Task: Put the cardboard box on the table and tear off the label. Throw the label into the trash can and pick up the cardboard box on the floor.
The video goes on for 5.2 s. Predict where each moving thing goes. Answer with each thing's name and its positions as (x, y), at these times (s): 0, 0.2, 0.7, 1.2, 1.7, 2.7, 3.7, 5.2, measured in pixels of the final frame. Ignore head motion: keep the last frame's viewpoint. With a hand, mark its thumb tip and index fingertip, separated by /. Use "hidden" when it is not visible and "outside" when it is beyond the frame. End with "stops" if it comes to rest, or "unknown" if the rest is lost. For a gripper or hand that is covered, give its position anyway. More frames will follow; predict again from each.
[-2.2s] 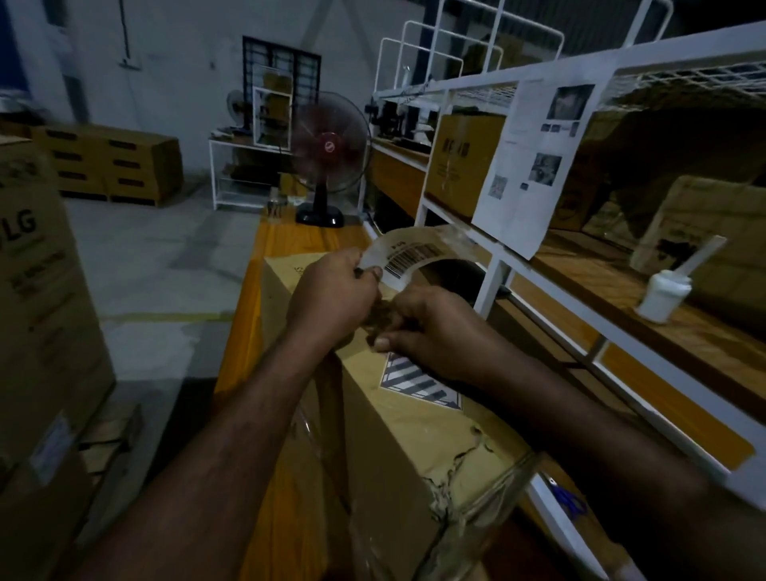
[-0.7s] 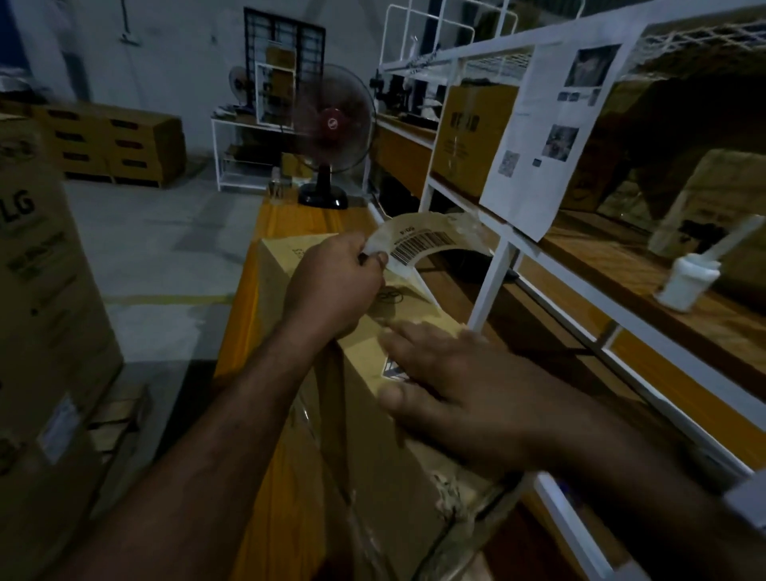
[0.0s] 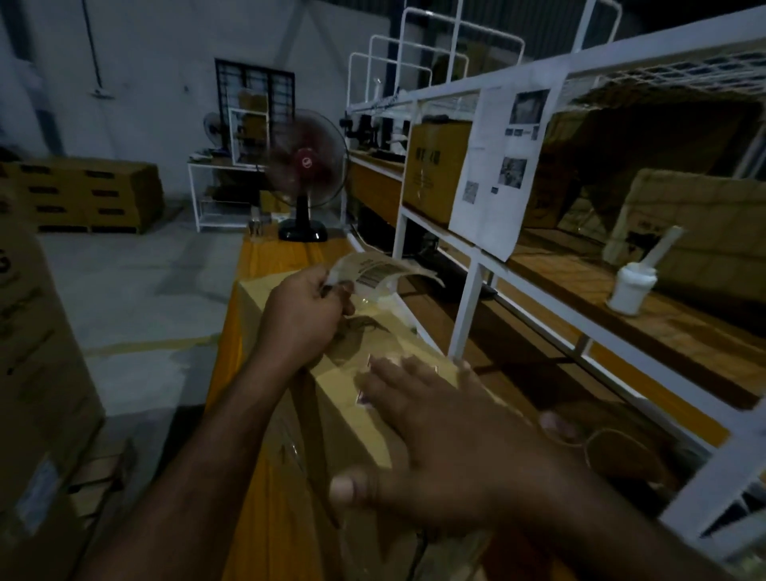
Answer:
long cardboard box with striped hazard diamond: (353, 419) (361, 416) (346, 382) (358, 392) stops
barcode label with clear tape edges: (373, 272) (360, 273) (375, 270) (383, 304) (343, 341) outside hidden hidden
left hand: (348, 277)/(354, 291) (337, 279)/(343, 290) (348, 281)/(358, 279) (344, 317)/(349, 322) (289, 348)/(285, 353) outside unknown
right hand: (334, 483)/(349, 365) (369, 478)/(372, 355) (437, 359)/(429, 303) (421, 281)/(419, 274) (387, 324)/(385, 321) outside unknown

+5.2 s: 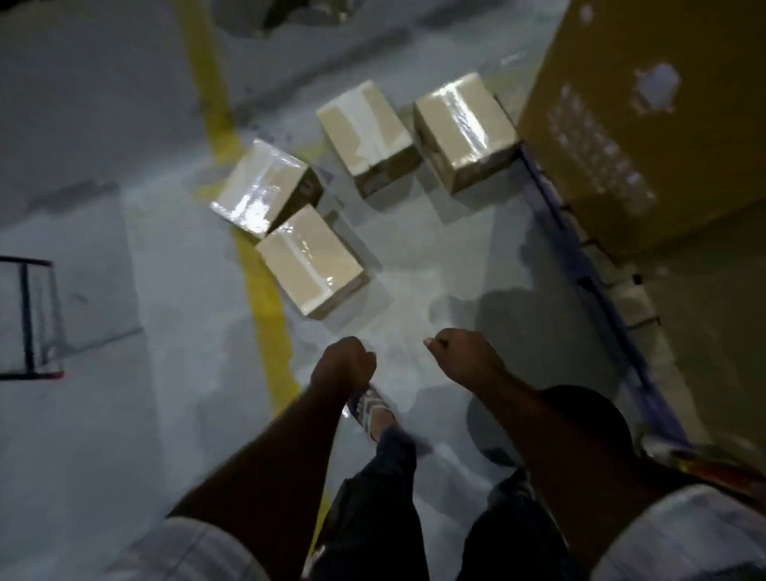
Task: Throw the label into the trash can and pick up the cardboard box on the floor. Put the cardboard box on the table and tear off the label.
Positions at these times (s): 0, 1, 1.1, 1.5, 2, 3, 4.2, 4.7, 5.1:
small taped PICO cardboard box: (311, 261) (306, 256) (299, 255) (242, 260) (84, 296) outside hidden hidden hidden
left hand: (371, 344)/(357, 368) (316, 298)/(307, 302) (296, 290)/(290, 295) (136, 240)/(147, 261) (8, 359)/(55, 362) unknown
right hand: (428, 337)/(444, 357) (340, 273)/(346, 255) (324, 266)/(329, 249) (201, 203)/(220, 199) outside unknown

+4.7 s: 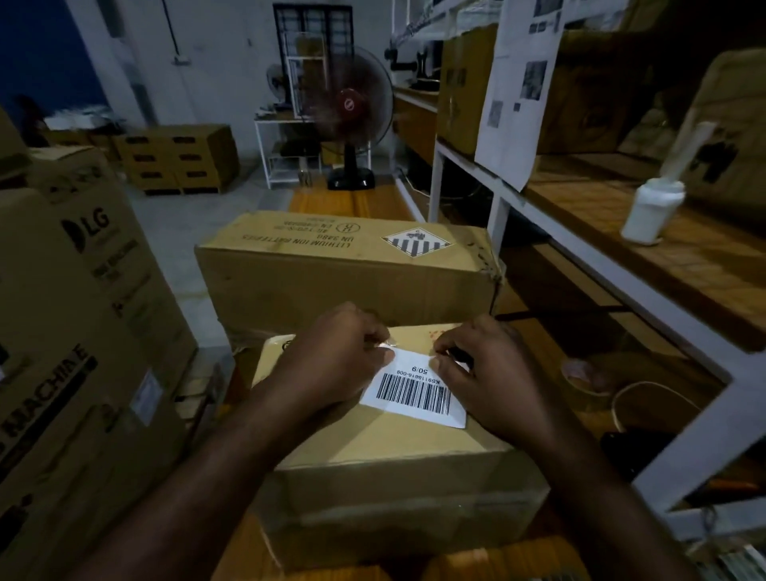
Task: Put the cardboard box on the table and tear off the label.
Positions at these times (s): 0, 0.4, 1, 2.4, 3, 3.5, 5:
white square barcode label: (415, 386) (417, 385) (415, 386) (418, 378) (424, 374) (416, 337) (367, 308)
left hand: (392, 349)/(391, 336) (395, 343)/(391, 345) (401, 354)/(404, 328) (404, 369)/(398, 360) (409, 380)/(410, 372) (388, 341)/(396, 331) (351, 306)/(355, 300)
right hand: (433, 358)/(433, 350) (433, 360)/(434, 341) (396, 360)/(407, 359) (428, 371)/(419, 338) (443, 375)/(440, 354) (461, 341)/(458, 307) (363, 381)/(383, 379)

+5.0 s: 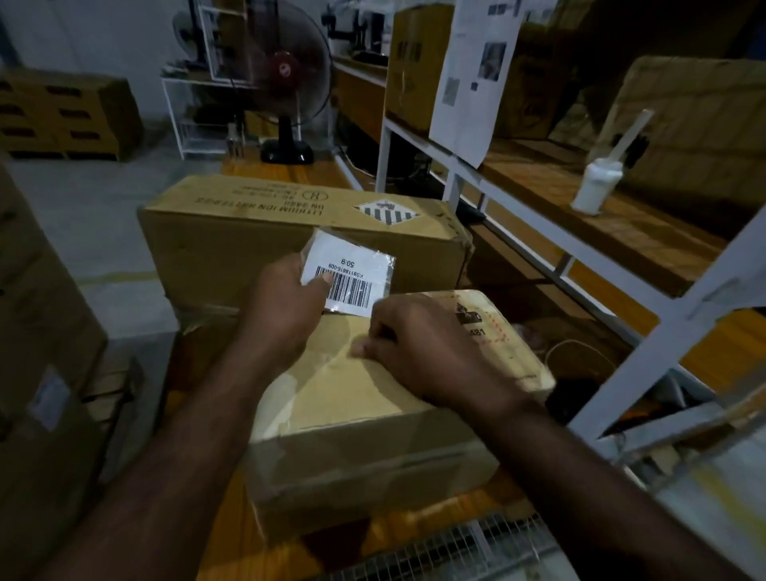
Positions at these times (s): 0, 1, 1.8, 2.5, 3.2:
small taped PICO cardboard box: (389, 413) (389, 413) (369, 362) (349, 287) (349, 286)
white square barcode label: (347, 276) (341, 270) (327, 250) (297, 218) (109, 350)
left hand: (332, 272)/(334, 267) (327, 267)/(329, 261) (312, 253)/(319, 240) (279, 223)/(288, 218) (80, 376)/(82, 401)
right hand: (354, 344)/(372, 342) (371, 369)/(373, 342) (344, 384)/(338, 293) (335, 295)/(332, 233) (153, 320)/(154, 320)

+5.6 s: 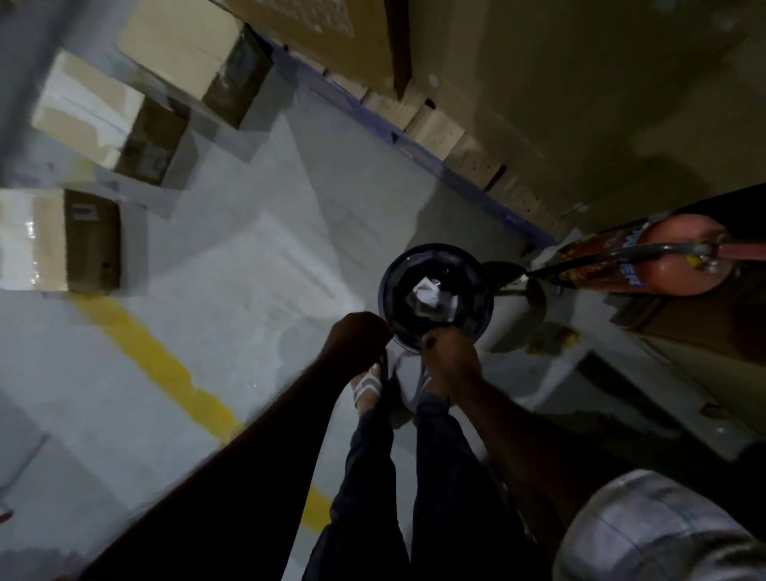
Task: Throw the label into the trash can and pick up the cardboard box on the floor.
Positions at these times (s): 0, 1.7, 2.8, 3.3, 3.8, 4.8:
PICO cardboard box with pale torn patches: (57, 240) (57, 240) outside outside outside hidden
left hand: (378, 315)/(383, 325) outside outside outside unknown
right hand: (436, 344)/(430, 363) outside outside outside unknown

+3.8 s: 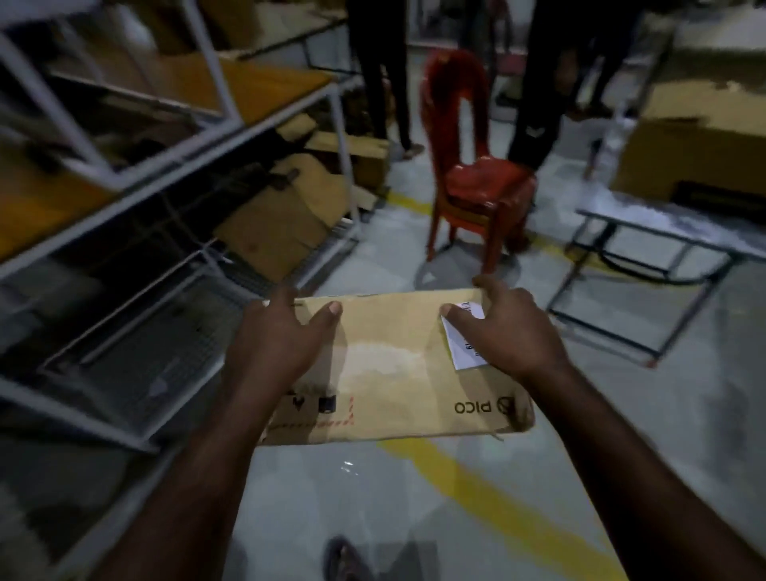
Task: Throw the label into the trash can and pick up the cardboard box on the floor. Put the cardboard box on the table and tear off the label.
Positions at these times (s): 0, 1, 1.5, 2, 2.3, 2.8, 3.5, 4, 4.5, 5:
PICO cardboard box with pale torn patches: (393, 365) outside outside outside outside stops
small white barcode label: (464, 335) (464, 335) (464, 335) (464, 335) outside outside outside outside outside outside
left hand: (334, 299)/(297, 291) outside outside outside outside outside outside outside outside outside
right hand: (446, 302)/(472, 276) outside outside outside outside outside outside outside outside outside

